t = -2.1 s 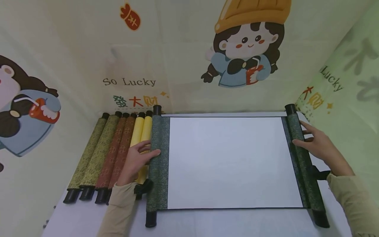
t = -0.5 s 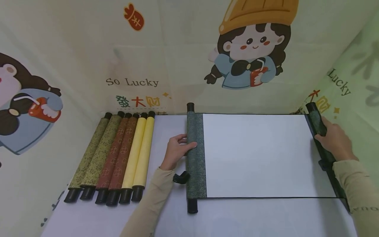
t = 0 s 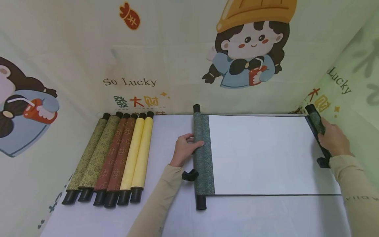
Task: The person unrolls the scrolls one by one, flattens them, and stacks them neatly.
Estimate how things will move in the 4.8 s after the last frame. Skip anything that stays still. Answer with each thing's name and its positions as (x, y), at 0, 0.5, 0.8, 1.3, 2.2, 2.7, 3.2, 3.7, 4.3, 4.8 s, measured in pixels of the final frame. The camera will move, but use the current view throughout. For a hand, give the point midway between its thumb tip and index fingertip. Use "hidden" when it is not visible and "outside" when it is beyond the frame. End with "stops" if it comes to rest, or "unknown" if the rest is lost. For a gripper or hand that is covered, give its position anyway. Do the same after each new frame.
left hand: (199, 139) (203, 138) (203, 138) (203, 137) (202, 138) (200, 136) (198, 135) (192, 135) (185, 138) (182, 143)
right hand: (328, 126) (325, 129) (325, 129) (324, 128) (324, 131) (322, 130) (316, 125) (300, 125) (281, 124) (264, 129)

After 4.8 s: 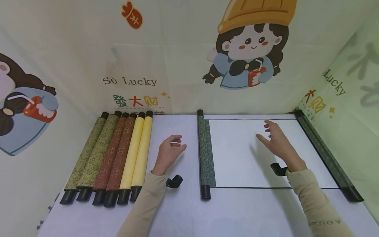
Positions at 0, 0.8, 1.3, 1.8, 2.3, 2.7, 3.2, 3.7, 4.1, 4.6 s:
left hand: (183, 142) (171, 146) (162, 146) (148, 145) (138, 146) (134, 144) (131, 143) (130, 142) (132, 143) (135, 146)
right hand: (263, 129) (237, 136) (216, 135) (200, 135) (184, 138) (172, 140) (158, 144) (149, 148) (144, 150) (143, 151)

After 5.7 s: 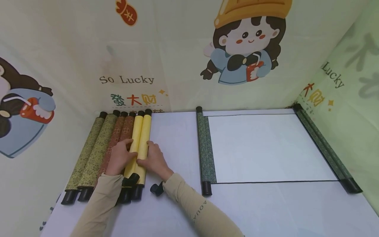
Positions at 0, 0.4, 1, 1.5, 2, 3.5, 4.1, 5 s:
yellow scroll: (137, 153) (139, 153) (141, 153) (146, 152) (148, 150) (165, 150) (174, 151) (190, 153)
left hand: (132, 147) (133, 147) (135, 146) (139, 144) (140, 144) (158, 146) (167, 146) (184, 149)
right hand: (140, 152) (142, 152) (144, 151) (149, 151) (151, 149) (169, 149) (178, 149) (195, 152)

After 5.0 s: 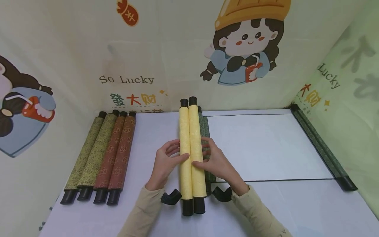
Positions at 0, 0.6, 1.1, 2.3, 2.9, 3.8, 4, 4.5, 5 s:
yellow scroll: (191, 153) (195, 152) (195, 153) (196, 152) (198, 151) stops
left hand: (185, 148) (190, 149) (188, 149) (183, 146) (179, 146) (175, 147) (174, 146) (171, 147) (169, 146)
right hand: (196, 151) (198, 151) (201, 151) (209, 148) (216, 147) (220, 147) (221, 146) (224, 145) (226, 145)

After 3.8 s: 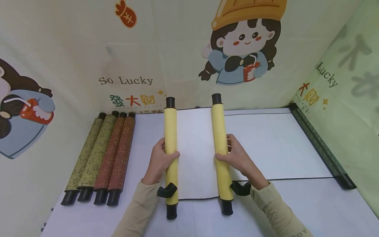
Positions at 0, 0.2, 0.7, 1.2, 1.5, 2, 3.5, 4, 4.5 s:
left hand: (174, 147) (173, 147) (170, 147) (169, 146) (165, 146) (161, 146) (151, 146) (149, 146) (144, 145)
right hand: (219, 146) (220, 146) (223, 145) (225, 144) (227, 144) (232, 143) (241, 141) (244, 141) (250, 140)

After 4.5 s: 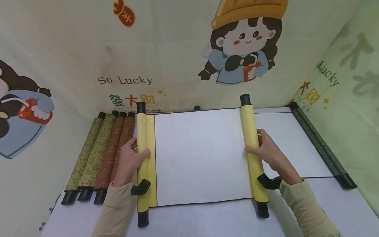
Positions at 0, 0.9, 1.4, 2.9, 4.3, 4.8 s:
yellow scroll: (200, 156) (202, 156) (204, 158) (205, 158) (216, 156) (230, 155)
left hand: (143, 145) (136, 145) (131, 145) (127, 146) (137, 145) (152, 145)
right hand: (250, 140) (259, 137) (268, 135) (279, 131) (292, 125) (306, 122)

